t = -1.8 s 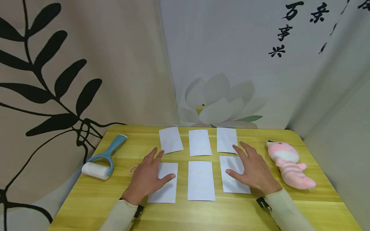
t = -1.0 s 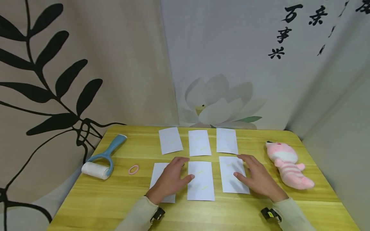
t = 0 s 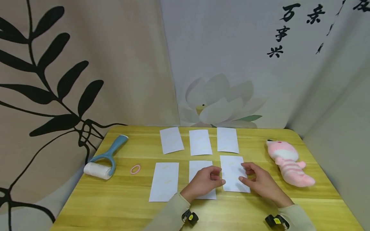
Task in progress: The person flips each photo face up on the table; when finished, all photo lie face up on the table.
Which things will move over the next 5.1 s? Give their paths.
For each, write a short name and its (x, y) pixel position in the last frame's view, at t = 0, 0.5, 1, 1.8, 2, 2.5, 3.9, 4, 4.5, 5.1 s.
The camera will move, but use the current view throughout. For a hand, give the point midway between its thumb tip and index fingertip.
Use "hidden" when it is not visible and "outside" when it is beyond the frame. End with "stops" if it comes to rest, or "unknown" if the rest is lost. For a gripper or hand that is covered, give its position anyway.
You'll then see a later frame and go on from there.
left hand: (220, 175) (222, 175) (223, 175) (223, 173) (223, 172) (227, 168) (227, 165) (223, 163) (221, 165) (219, 167)
right hand: (236, 170) (236, 172) (234, 181) (234, 181) (233, 181) (231, 169) (238, 163) stops

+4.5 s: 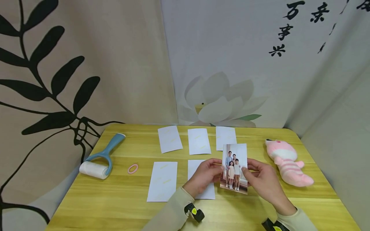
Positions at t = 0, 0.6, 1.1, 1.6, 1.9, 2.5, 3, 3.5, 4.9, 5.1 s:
family portrait photo with white back: (234, 168) (234, 168) (232, 172) stops
left hand: (221, 165) (218, 167) (216, 169) (218, 171) (217, 171) (206, 170) (188, 170) stops
right hand: (238, 163) (239, 162) (240, 167) (240, 172) (240, 173) (233, 168) (214, 168) (204, 174) (200, 185) (200, 185)

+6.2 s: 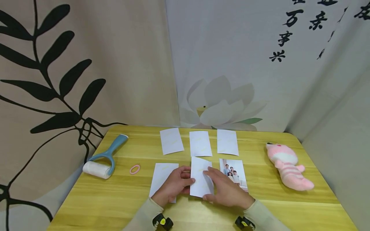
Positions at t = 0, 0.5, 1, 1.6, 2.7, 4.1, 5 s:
golden dog photo with white back: (202, 178) (198, 172) (200, 170) (202, 171) (199, 172) (201, 176) (202, 176)
left hand: (191, 174) (191, 166) (202, 166) (205, 170) (185, 166) (187, 169) (176, 168)
right hand: (199, 184) (197, 171) (200, 162) (202, 166) (206, 167) (209, 175) (202, 174)

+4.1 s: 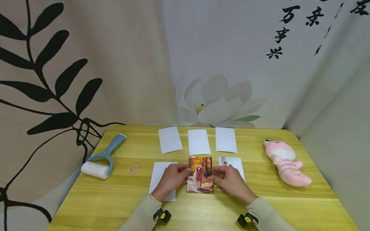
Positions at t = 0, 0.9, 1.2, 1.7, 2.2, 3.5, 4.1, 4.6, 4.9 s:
left hand: (186, 167) (175, 166) (165, 168) (155, 172) (149, 171) (156, 170) (153, 170) (152, 170) (151, 173)
right hand: (208, 173) (201, 172) (192, 172) (180, 172) (171, 176) (166, 190) stops

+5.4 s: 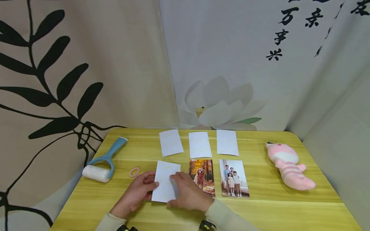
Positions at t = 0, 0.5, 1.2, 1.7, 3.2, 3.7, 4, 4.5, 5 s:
family portrait photo with white back: (166, 181) (163, 175) (172, 174) (170, 174) (168, 175) stops
left hand: (156, 178) (155, 170) (172, 172) (170, 172) (154, 170) (154, 170) (155, 170) (154, 169) (165, 164)
right hand: (166, 190) (162, 178) (168, 167) (170, 169) (178, 167) (178, 171) (178, 170) (177, 172) (189, 170)

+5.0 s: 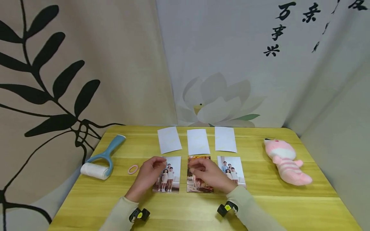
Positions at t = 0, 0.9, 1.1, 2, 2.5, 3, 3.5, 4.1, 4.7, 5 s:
dark-toned photo with white back: (225, 140) (225, 140) (225, 140) (226, 139) (226, 138) (225, 138) (226, 137) (224, 132) stops
left hand: (163, 162) (195, 149) (200, 147) (212, 141) (213, 142) (215, 143) (216, 143) (217, 139) (227, 141) (228, 141)
right hand: (187, 167) (211, 152) (214, 149) (224, 145) (224, 145) (225, 144) (226, 144) (222, 135) (223, 131) (225, 132)

